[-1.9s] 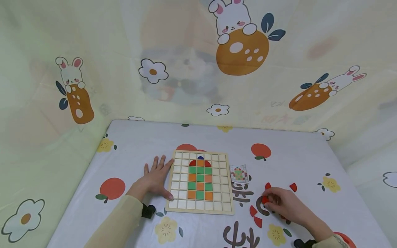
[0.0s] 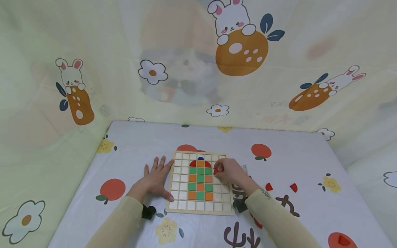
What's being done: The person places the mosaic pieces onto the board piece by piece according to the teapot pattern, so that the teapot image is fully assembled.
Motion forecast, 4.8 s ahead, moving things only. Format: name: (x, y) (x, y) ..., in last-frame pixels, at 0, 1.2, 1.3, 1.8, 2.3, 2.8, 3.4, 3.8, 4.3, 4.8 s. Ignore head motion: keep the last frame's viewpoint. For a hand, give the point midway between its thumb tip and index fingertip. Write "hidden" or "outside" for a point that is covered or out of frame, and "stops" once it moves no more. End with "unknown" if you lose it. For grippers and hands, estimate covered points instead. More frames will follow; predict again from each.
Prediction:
red quarter-circle mosaic piece: (294, 187) (294, 187) (294, 187) (294, 187) (294, 187) (294, 187) (295, 187) (293, 188) (289, 185) (254, 176)
right hand: (220, 171) (229, 169) (233, 169) (265, 182) (282, 187) (302, 184) (298, 186) (297, 186) (291, 184) (258, 174)

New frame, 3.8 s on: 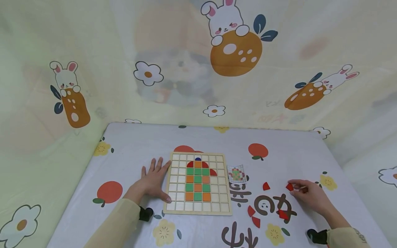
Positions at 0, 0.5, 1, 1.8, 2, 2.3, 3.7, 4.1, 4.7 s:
red quarter-circle mosaic piece: (290, 187) (285, 184) (251, 176) (223, 178) stops
right hand: (294, 185) (288, 183) (255, 174) (228, 178) (227, 179) (227, 179) (255, 209) (254, 210) (254, 204)

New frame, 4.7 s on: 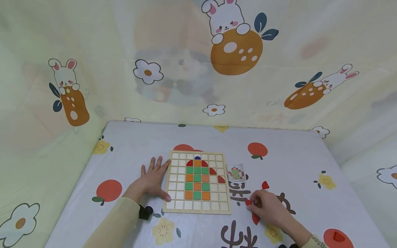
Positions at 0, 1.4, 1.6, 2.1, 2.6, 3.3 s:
red quarter-circle mosaic piece: (249, 203) (246, 202) (243, 198) (225, 190) (222, 186) (221, 187)
right hand: (254, 203) (250, 201) (246, 197) (230, 189) (227, 186) (228, 186)

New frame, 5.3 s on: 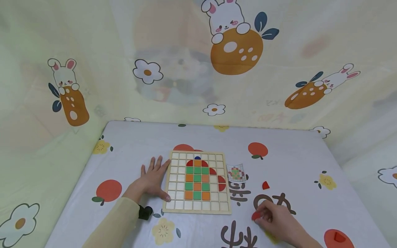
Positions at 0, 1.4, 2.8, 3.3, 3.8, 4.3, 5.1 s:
red quarter-circle mosaic piece: (256, 216) (255, 208) (220, 197) (217, 196) stops
right hand: (260, 215) (253, 208) (225, 195) (221, 193) (224, 195) (222, 194) (255, 183)

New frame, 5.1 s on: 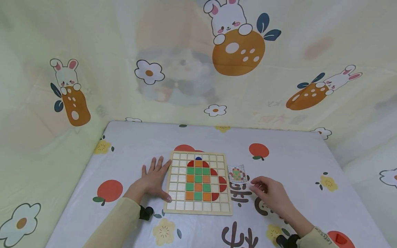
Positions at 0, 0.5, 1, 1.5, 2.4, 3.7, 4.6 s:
red quarter-circle mosaic piece: (267, 186) (267, 186) (267, 186) (266, 186) (263, 184) (179, 177) (174, 177)
right hand: (256, 184) (279, 184) (270, 185) (268, 185) (267, 183) (187, 175) (182, 177)

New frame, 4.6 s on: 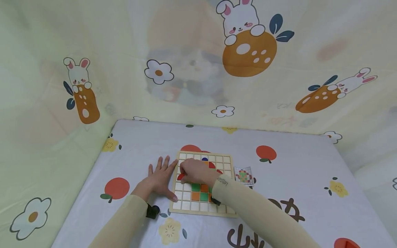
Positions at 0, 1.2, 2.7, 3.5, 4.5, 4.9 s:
red quarter-circle mosaic piece: (291, 219) (291, 219) (291, 219) (291, 219) (292, 218) (302, 206)
right hand: (189, 178) (189, 174) (292, 201) (293, 216) (295, 217) (306, 205)

